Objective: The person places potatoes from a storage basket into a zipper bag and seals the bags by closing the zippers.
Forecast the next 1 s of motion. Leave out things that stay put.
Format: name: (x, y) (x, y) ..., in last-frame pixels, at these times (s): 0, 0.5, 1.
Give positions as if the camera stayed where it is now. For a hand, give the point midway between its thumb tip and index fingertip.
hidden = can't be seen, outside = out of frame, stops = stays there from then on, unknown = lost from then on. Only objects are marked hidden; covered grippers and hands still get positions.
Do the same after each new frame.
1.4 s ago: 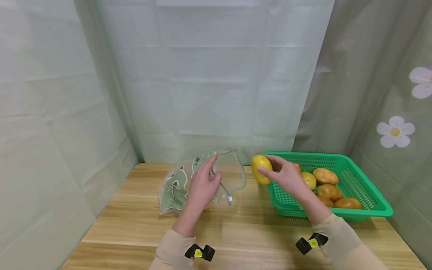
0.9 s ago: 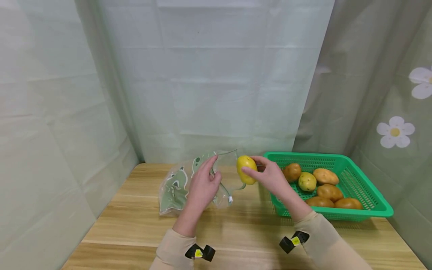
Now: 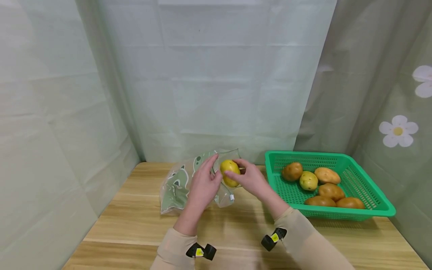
smooth yellow potato: (230, 173) (219, 193) (219, 193)
right hand: (221, 167) (223, 171) (240, 170)

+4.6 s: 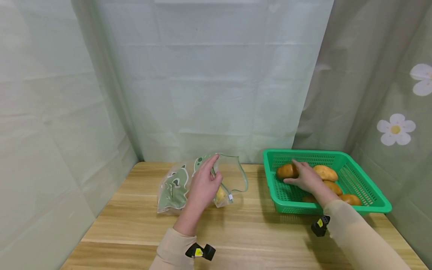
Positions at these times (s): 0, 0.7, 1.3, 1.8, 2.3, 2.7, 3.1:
brown potato: (287, 173) (282, 177) (283, 175) (284, 168) (281, 164) (275, 162) (261, 164)
right hand: (282, 171) (279, 179) (278, 176) (279, 169) (276, 164) (271, 163) (258, 165)

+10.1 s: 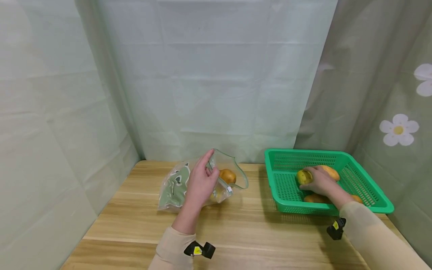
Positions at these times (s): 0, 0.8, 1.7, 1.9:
speckled yellow potato: (304, 177) (302, 175) (290, 169) (287, 168)
right hand: (296, 179) (293, 175) (281, 168) (278, 167)

